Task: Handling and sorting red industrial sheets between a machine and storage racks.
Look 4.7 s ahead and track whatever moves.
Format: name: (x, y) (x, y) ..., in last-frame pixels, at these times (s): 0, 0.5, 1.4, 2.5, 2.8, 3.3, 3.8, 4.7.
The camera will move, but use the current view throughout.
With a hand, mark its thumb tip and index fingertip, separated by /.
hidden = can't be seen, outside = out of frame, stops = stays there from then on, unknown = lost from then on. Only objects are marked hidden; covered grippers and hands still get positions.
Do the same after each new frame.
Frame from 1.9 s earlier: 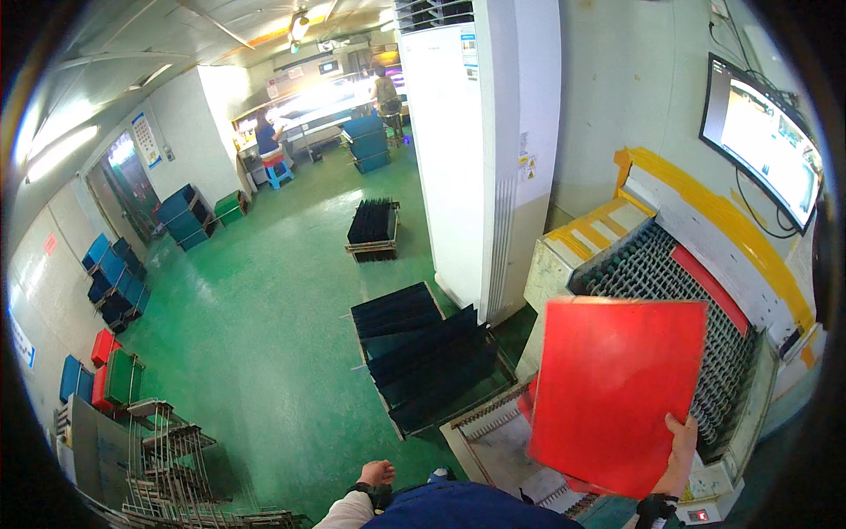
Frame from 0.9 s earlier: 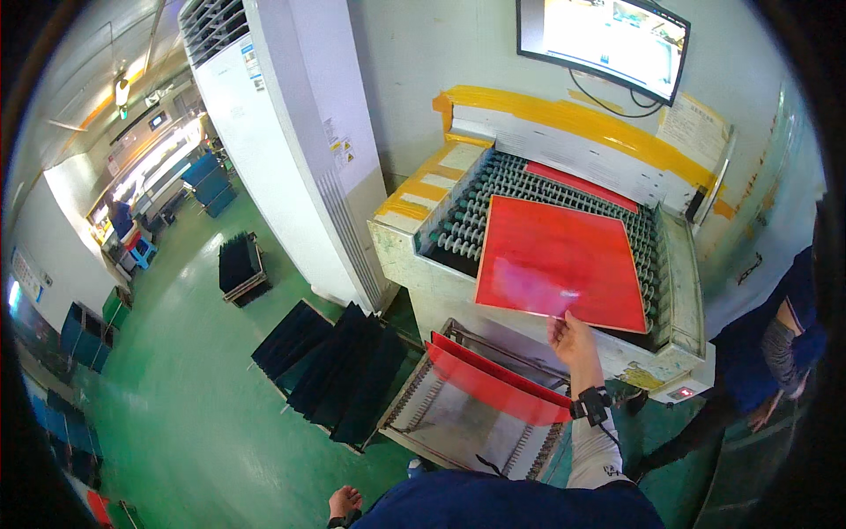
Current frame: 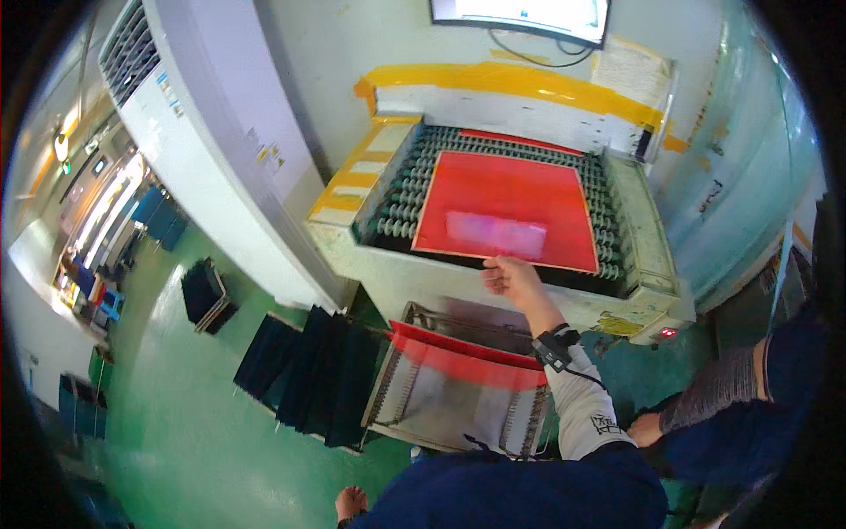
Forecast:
red sheet: (508, 210) (519, 200) (537, 165) stops
left hand: (348, 487)/(352, 486) (351, 491)/(355, 491) (355, 489)/(356, 490) (363, 488)/(360, 487) (342, 455)/(341, 457) (344, 412)/(342, 411) (334, 408)/(331, 412) (382, 422)/(387, 424)
right hand: (504, 256)/(492, 264) (493, 254)/(497, 236) (460, 359)/(453, 337) (471, 357)/(475, 351) (461, 364)/(465, 364) (476, 388)/(483, 372) (480, 367)/(487, 367) (486, 346)/(489, 340)

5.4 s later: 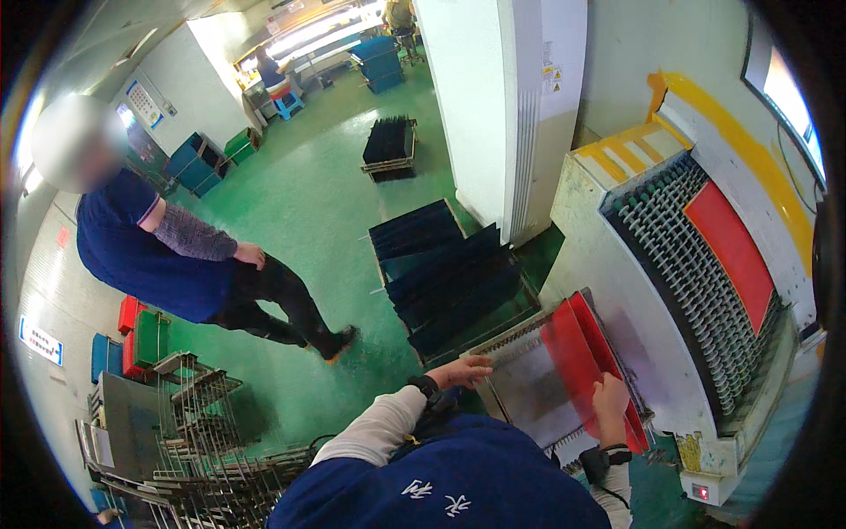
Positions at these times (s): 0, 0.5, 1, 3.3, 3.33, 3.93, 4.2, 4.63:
red sheet: (586, 368) (619, 365) (692, 336) (687, 233) stops
left hand: (488, 371)/(489, 363) (429, 361)/(433, 360) (428, 358)/(430, 358) (427, 377)/(428, 381) (426, 375)/(427, 379) (423, 372)/(425, 377) (413, 371)/(415, 374) (408, 369)/(410, 373)
right hand: (600, 385)/(605, 384) (656, 391)/(665, 393) (692, 410)/(695, 399) (631, 369)/(630, 366) (623, 371)/(623, 366) (613, 384)/(625, 374) (620, 384)/(635, 378) (612, 386)/(630, 371)

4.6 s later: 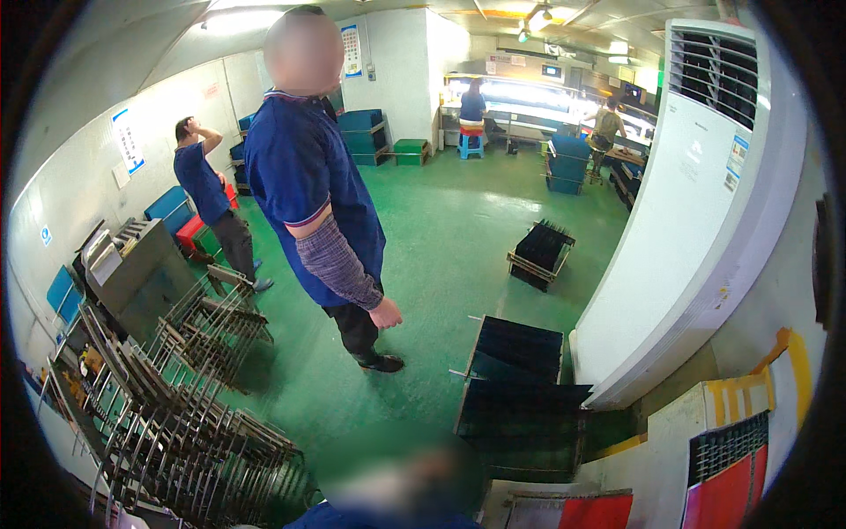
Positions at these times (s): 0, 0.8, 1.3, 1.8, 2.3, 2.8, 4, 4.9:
left hand: (448, 464)/(445, 467) (441, 475)/(436, 478) (439, 472)/(436, 477) (431, 472)/(428, 476) (455, 464)/(452, 466) (445, 454)/(441, 458) (453, 448)/(452, 452) (443, 462)/(443, 465)

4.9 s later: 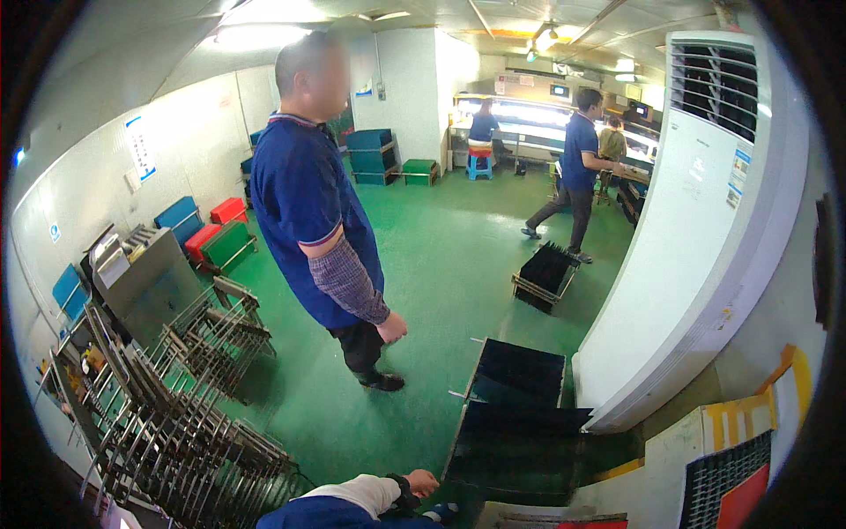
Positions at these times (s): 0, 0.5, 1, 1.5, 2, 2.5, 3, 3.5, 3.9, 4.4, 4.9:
red sheet: (592, 525) hidden hidden hidden hidden hidden hidden hidden hidden outside hidden
left hand: (438, 482)/(438, 485) (434, 476)/(433, 479) (431, 454)/(428, 457) (428, 430)/(423, 433) (451, 447)/(448, 451) (428, 488)/(432, 492) (419, 493)/(429, 501) (399, 505)/(417, 510) (397, 509)/(405, 509) (397, 504)/(405, 507) (408, 503)/(407, 505)

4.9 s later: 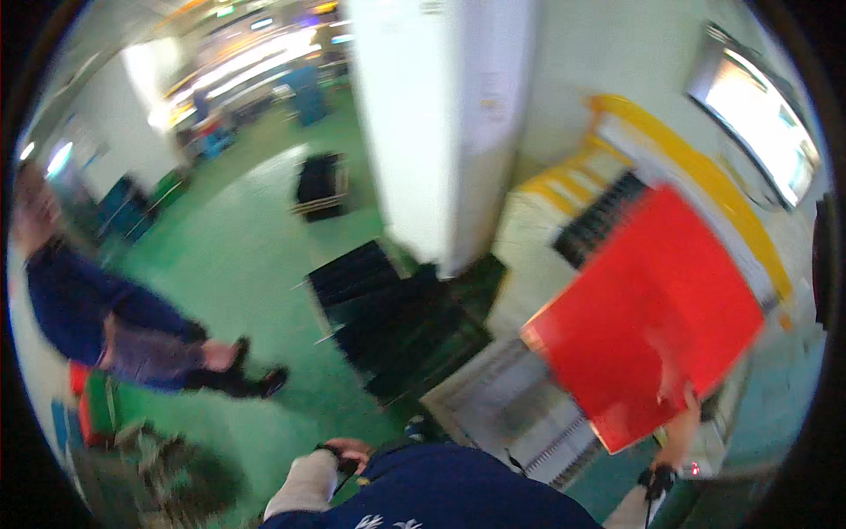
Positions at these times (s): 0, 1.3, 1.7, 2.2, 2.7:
red sheet: (644, 317) (658, 307) (663, 295) (663, 299) (652, 281)
left hand: (366, 459)/(369, 460) (359, 415)/(367, 416) (368, 458)/(369, 456) (375, 463)/(381, 460) (377, 467)/(380, 464)
right hand: (689, 386)/(683, 376) (647, 337)/(646, 339) (638, 322)/(657, 311) (647, 325)/(662, 314) (647, 317)/(665, 310)

